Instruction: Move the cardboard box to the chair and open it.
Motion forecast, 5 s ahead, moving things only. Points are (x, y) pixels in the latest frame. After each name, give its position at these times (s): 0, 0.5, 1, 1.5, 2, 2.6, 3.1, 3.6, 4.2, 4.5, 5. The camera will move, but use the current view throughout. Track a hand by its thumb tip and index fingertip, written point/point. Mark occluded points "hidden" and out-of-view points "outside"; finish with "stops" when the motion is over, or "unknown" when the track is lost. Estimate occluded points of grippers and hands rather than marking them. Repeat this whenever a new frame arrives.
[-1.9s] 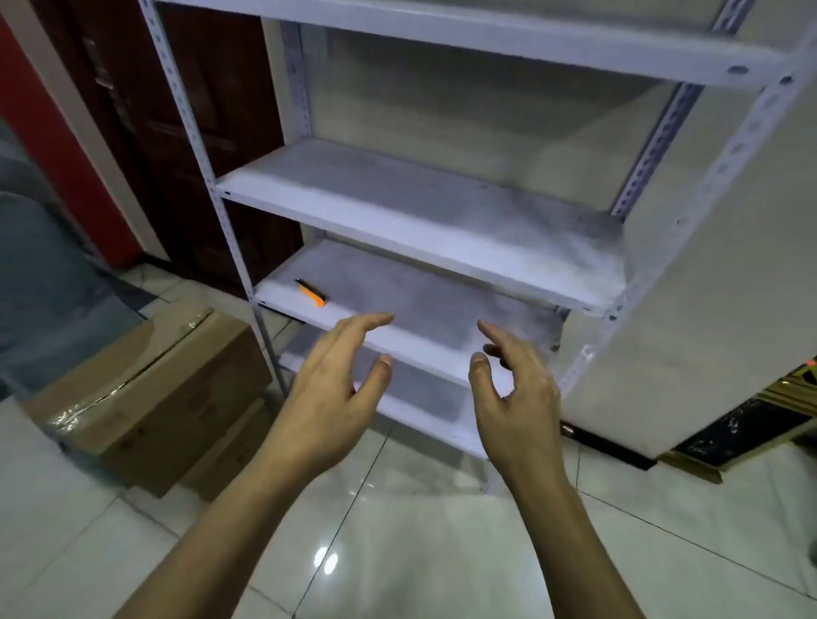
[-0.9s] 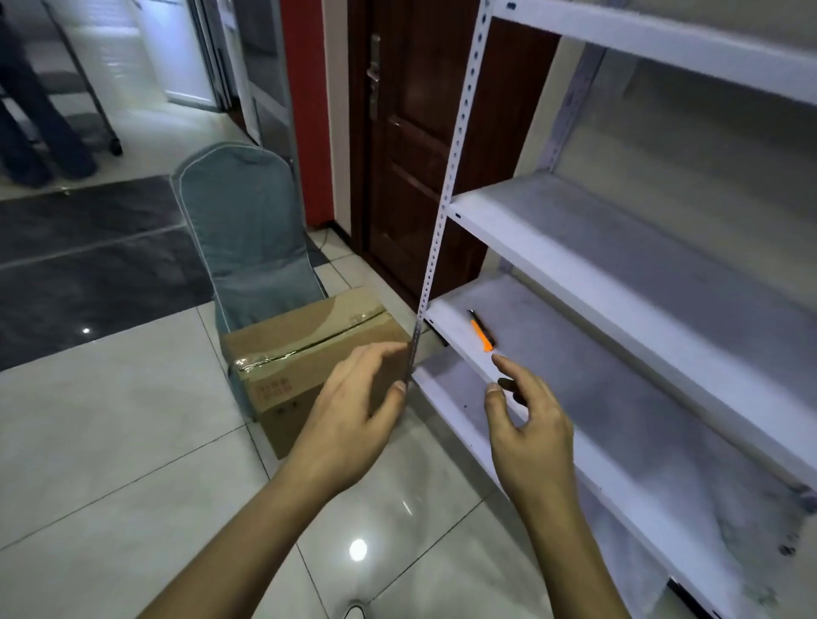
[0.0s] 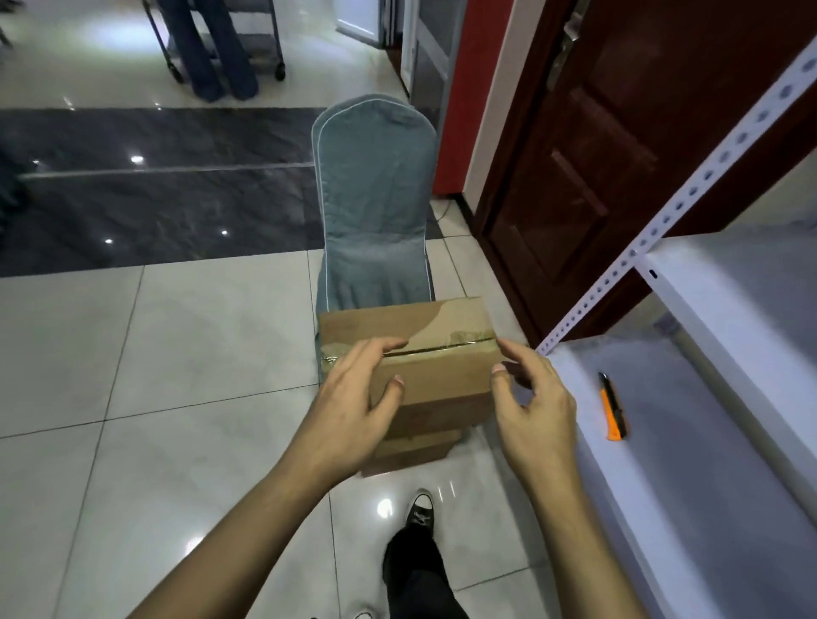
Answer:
large taped cardboard box: (411, 360) (411, 360) (411, 360) (412, 363) (412, 365) (411, 365) (411, 363) (415, 338) (417, 288) (413, 267) (392, 241)
left hand: (397, 372)/(408, 337) (410, 332)/(414, 310) (393, 345)/(382, 326) (375, 372)/(347, 345) (373, 380)/(345, 345) (373, 380)/(346, 342) (374, 369)/(341, 342) (369, 349)/(334, 314) (369, 291)/(333, 256) (365, 264)/(332, 232) (347, 231)/(321, 204)
right hand: (499, 366)/(496, 334) (494, 304)/(487, 285) (472, 326)/(474, 310) (450, 357)/(467, 324) (452, 366)/(474, 324) (455, 363)/(473, 322) (458, 353)/(477, 316) (469, 321)/(492, 286) (477, 269)/(503, 238) (470, 248)/(496, 222) (443, 217)/(468, 198)

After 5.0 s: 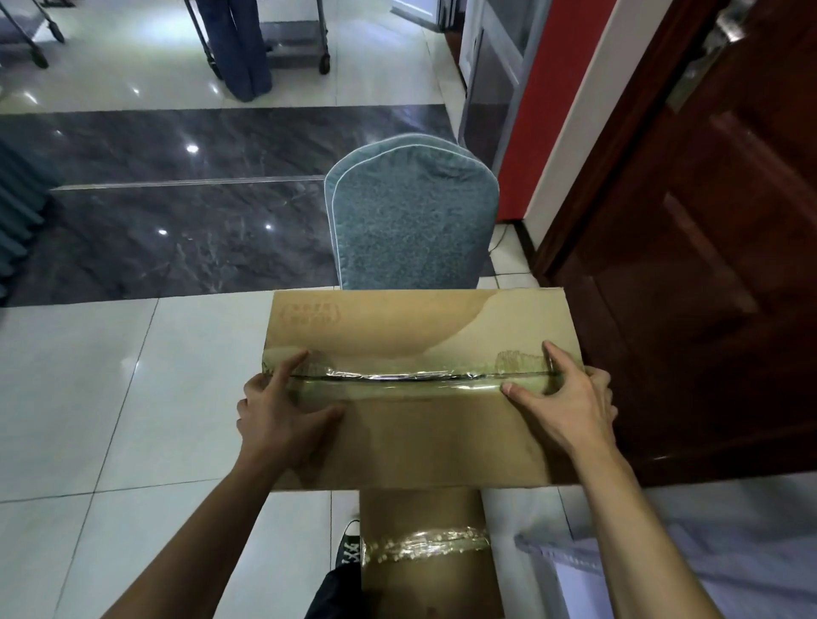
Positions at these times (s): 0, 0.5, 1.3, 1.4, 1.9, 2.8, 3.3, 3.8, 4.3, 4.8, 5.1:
large taped cardboard box: (419, 385) (417, 365) (417, 380) (416, 380) (422, 381) (433, 370) stops
left hand: (341, 403)/(305, 350) (346, 363)/(319, 318) (350, 373)/(329, 333) (349, 374)/(328, 334) (352, 376)/(334, 332) (384, 379)/(391, 360) (460, 420)/(470, 418) (531, 527)/(542, 534) outside outside outside
right hand: (504, 383)/(546, 339) (488, 347)/(526, 315) (480, 355)/(513, 328) (478, 356)/(510, 331) (479, 356)/(508, 326) (490, 378)/(508, 354) (538, 450)/(548, 427) (608, 577)/(618, 551) outside outside outside

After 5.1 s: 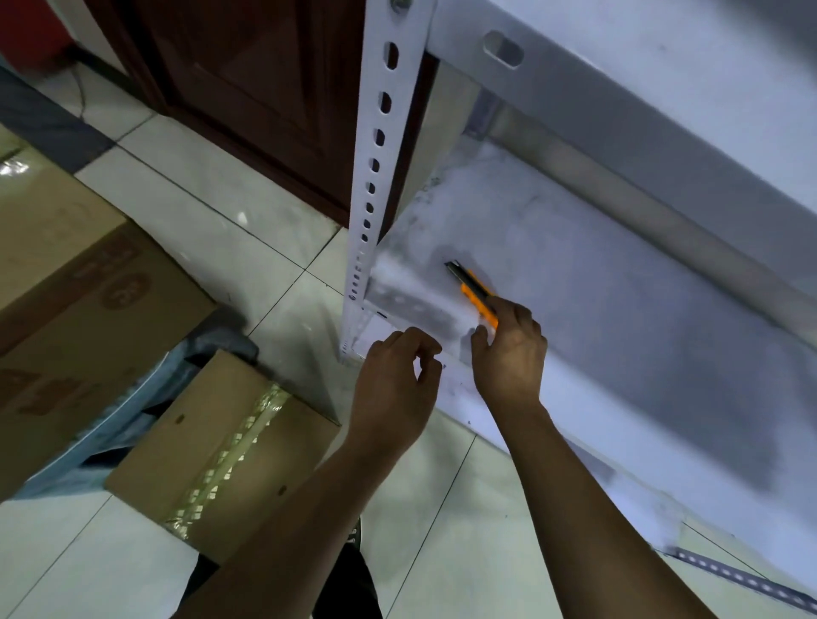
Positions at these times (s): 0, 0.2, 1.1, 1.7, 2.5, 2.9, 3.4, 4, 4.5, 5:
orange utility knife: (475, 294) (474, 293) (440, 383) (339, 391) (122, 413) (34, 402) outside outside outside outside
left hand: (429, 359)/(437, 352) (421, 359)/(433, 357) (400, 378)/(404, 352) (303, 380)/(296, 364) (69, 400)/(63, 387) outside outside outside outside outside
right hand: (482, 331)/(491, 302) (488, 331)/(498, 288) (448, 420)/(455, 381) (349, 433)/(347, 383) (133, 422)/(117, 411) (22, 409)/(18, 410) outside outside outside outside

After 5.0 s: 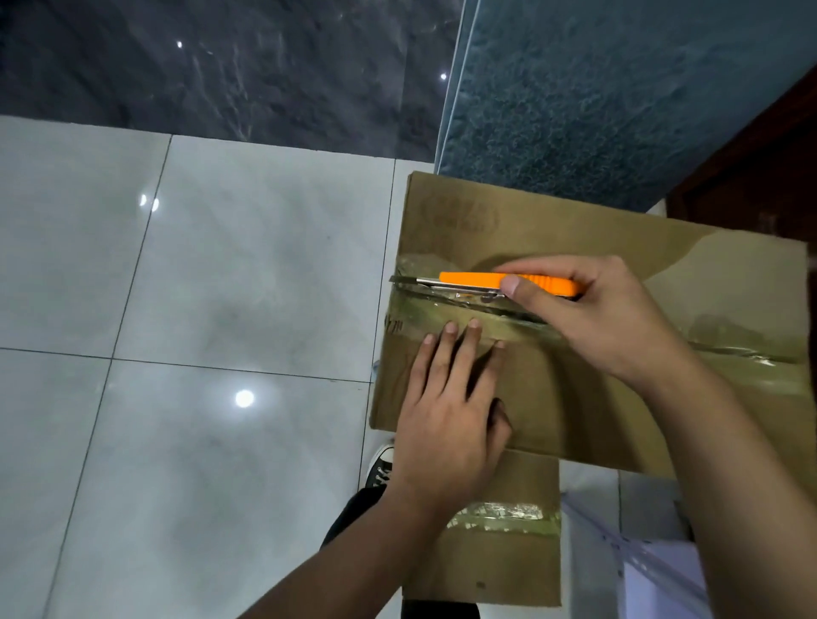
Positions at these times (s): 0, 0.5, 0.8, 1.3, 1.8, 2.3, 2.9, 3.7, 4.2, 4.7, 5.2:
orange utility knife: (492, 283) (500, 282) (545, 305) (675, 331) (801, 357) outside outside outside outside outside outside
left hand: (489, 403)/(492, 346) (488, 403)/(489, 347) (488, 402)/(489, 346) (490, 400)/(491, 347) (570, 410)/(560, 360) (648, 438)/(649, 377) (672, 432)/(658, 377) (713, 435)/(707, 374) (717, 436)/(708, 374) (724, 435)/(714, 372) (721, 404)/(698, 351)
right hand: (507, 284)/(496, 278) (516, 284)/(506, 278) (556, 302)/(546, 296) (683, 334)/(672, 325) (804, 362)/(795, 343) outside outside outside outside outside outside

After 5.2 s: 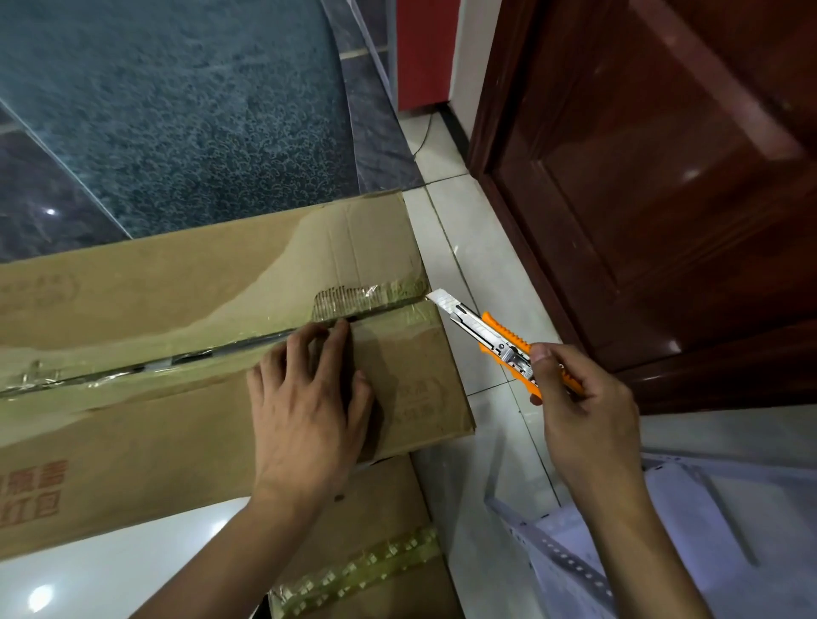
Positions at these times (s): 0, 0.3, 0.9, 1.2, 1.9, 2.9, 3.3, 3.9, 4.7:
orange utility knife: (508, 348) (513, 342) (518, 367) (516, 376) (513, 382) (501, 365) (502, 376) (515, 396) (504, 500)
left hand: (354, 374)/(331, 328) (355, 373)/(330, 328) (355, 371)/(332, 325) (354, 370)/(333, 324) (360, 371)/(334, 325) (358, 371)/(332, 325) (357, 370)/(332, 324) (359, 372)/(334, 326) (426, 489)/(449, 428)
right hand: (545, 349)/(522, 353) (549, 340)/(527, 344) (551, 371)/(534, 374) (547, 379)/(535, 383) (541, 388)/(524, 394) (535, 377)/(513, 377) (537, 388)/(517, 385) (545, 405)/(528, 415) (516, 515)/(527, 517)

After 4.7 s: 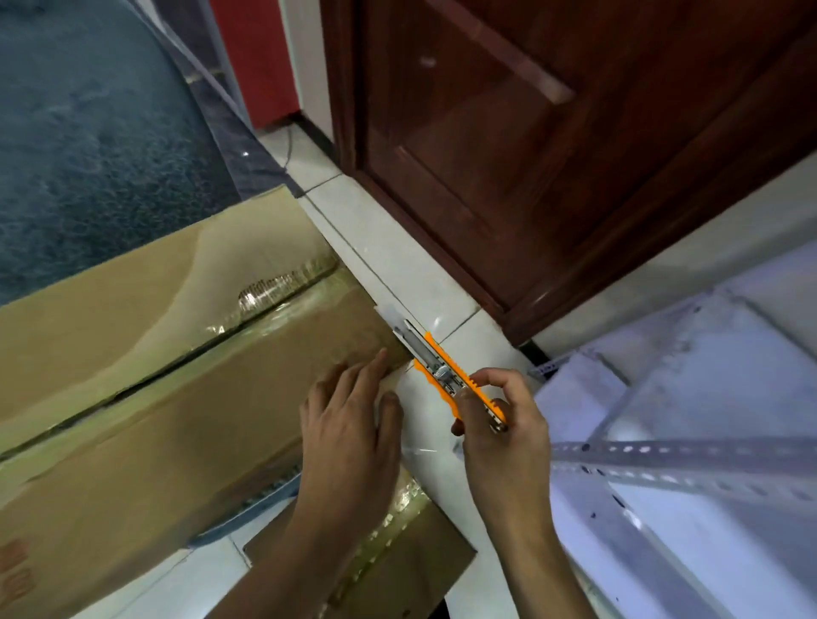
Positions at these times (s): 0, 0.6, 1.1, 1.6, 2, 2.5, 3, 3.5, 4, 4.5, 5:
orange utility knife: (444, 374) (490, 466) outside outside (755, 584) (727, 549) (730, 554) (737, 566) (737, 566) hidden hidden
left hand: (388, 396)/(392, 356) (443, 497)/(466, 446) outside/(627, 613) outside outside/(740, 565) (721, 597)/(714, 534) (685, 586)/(691, 534) (629, 614)/(619, 554) (425, 600)/(426, 539) outside/(150, 560) outside
right hand: (460, 391)/(467, 387) (497, 505)/(514, 485) outside outside outside/(798, 600) (756, 589)/(775, 565) (748, 588)/(788, 565) (668, 592)/(671, 561) (464, 545)/(464, 509) (179, 550)/(179, 506) (45, 518)/(89, 437)

